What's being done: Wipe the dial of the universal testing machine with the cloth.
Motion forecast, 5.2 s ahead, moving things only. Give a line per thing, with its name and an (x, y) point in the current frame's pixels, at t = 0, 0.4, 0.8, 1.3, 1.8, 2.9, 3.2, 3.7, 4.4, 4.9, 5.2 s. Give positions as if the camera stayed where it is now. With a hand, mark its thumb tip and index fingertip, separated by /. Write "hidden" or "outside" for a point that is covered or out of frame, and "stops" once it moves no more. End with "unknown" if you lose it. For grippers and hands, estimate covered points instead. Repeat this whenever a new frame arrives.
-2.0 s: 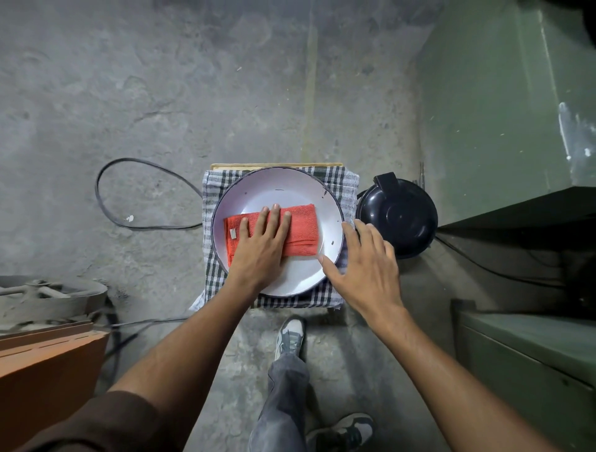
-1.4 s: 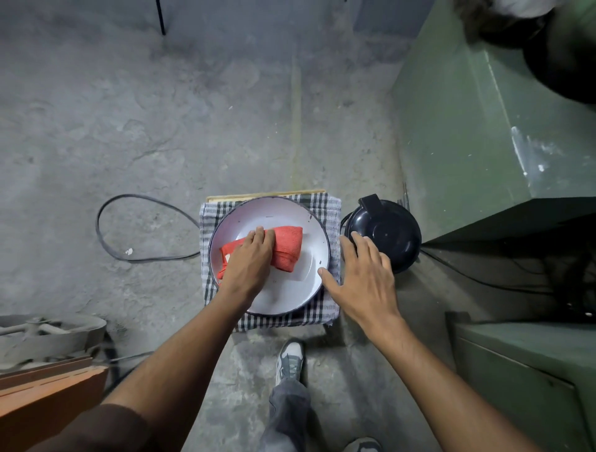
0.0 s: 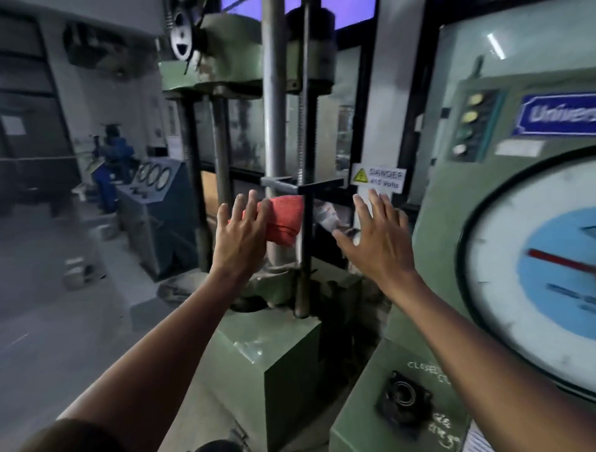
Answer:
red cloth: (277, 219) (427, 200) (546, 210) (574, 176) (569, 208) outside (595, 196) outside outside (591, 200) (548, 213)
left hand: (266, 230)/(269, 202) (404, 219)/(414, 182) (512, 237)/(532, 189) (543, 188)/(564, 153) (591, 229)/(577, 193) outside outside outside outside outside (565, 215)/(545, 189)
right hand: (345, 227)/(369, 193) (511, 225)/(550, 186) outside outside outside outside outside outside outside outside outside

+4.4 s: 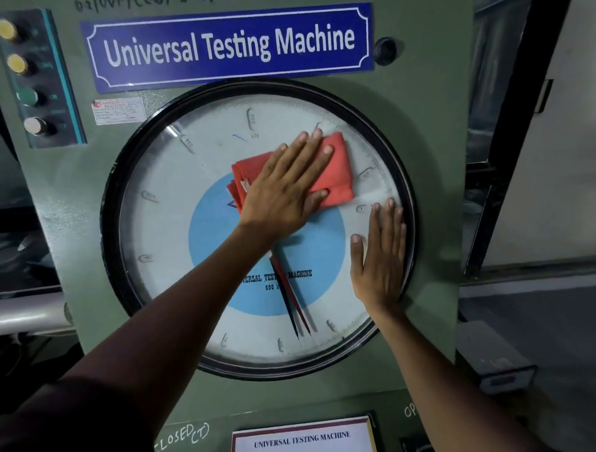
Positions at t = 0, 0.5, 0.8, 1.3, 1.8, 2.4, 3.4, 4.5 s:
red cloth: (296, 174) (210, 170) (179, 199) (288, 162) (323, 183) (183, 175) (217, 110) (134, 161)
left hand: (318, 184)/(315, 143) (230, 173)/(200, 135) (194, 197)/(158, 168) (321, 168)/(314, 127) (352, 198)/(358, 158) (195, 175)/(162, 144) (287, 85)/(285, 69) (153, 122)/(139, 108)
right hand: (362, 232)/(383, 204) (341, 204)/(362, 170) (337, 203)/(357, 167) (316, 213)/(361, 170) (323, 228)/(384, 196) (305, 210)/(342, 161) stops

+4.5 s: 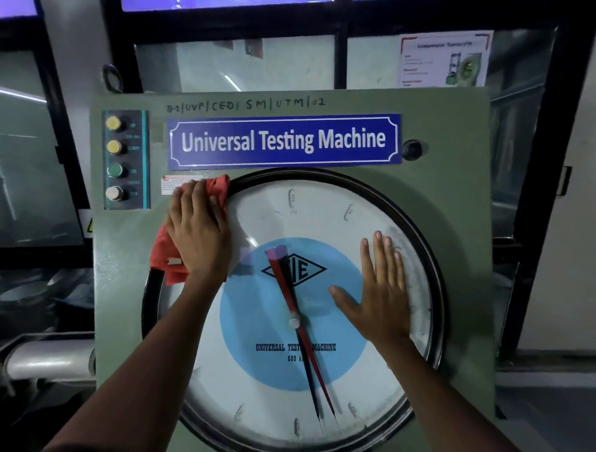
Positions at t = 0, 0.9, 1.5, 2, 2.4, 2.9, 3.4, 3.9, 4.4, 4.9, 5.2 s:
red cloth: (188, 228) (321, 183) (209, 252) (312, 228) (296, 220) (201, 250) (294, 240) (307, 241) (274, 261) (59, 317) outside
left hand: (211, 198)/(200, 185) (334, 191)/(337, 156) (222, 254)/(206, 224) (340, 242)/(340, 206) (312, 233)/(312, 201) (217, 254)/(206, 223) (335, 256)/(331, 218) (318, 275)/(318, 228) (243, 260)/(252, 222) outside/(10, 248) outside
right hand: (336, 279)/(372, 239) (337, 279)/(374, 240) (339, 285)/(376, 248) (339, 287)/(376, 251) (338, 287)/(376, 250) (340, 288)/(375, 250) (339, 287)/(375, 250) (339, 288)/(375, 252) (312, 291)/(348, 241) (153, 323)/(195, 243) outside

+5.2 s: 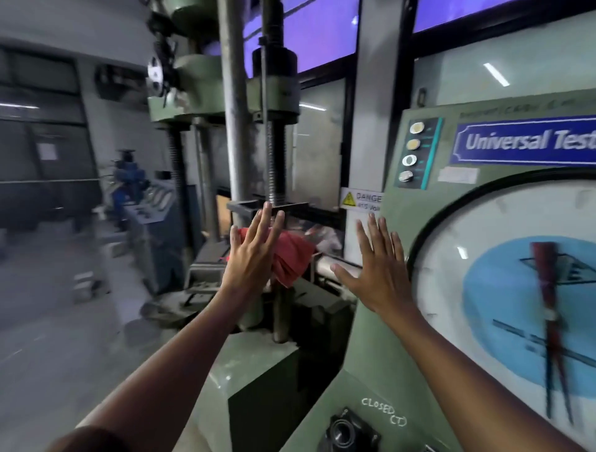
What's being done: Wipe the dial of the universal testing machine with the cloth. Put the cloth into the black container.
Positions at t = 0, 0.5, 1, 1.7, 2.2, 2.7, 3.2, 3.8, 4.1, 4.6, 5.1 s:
red cloth: (283, 254) (108, 320) (14, 416) outside outside outside outside outside hidden hidden hidden
left hand: (263, 255)/(277, 213) (74, 328)/(88, 286) outside/(2, 384) outside outside outside outside outside outside outside/(127, 447) (129, 388)/(111, 370)
right hand: (335, 263)/(361, 220) (182, 309)/(204, 262) (99, 382)/(122, 334) outside/(129, 408) outside/(146, 417) outside/(168, 419) outside/(170, 426) outside/(179, 430) outside/(180, 426) (158, 440)/(171, 409) (147, 380)/(165, 346)

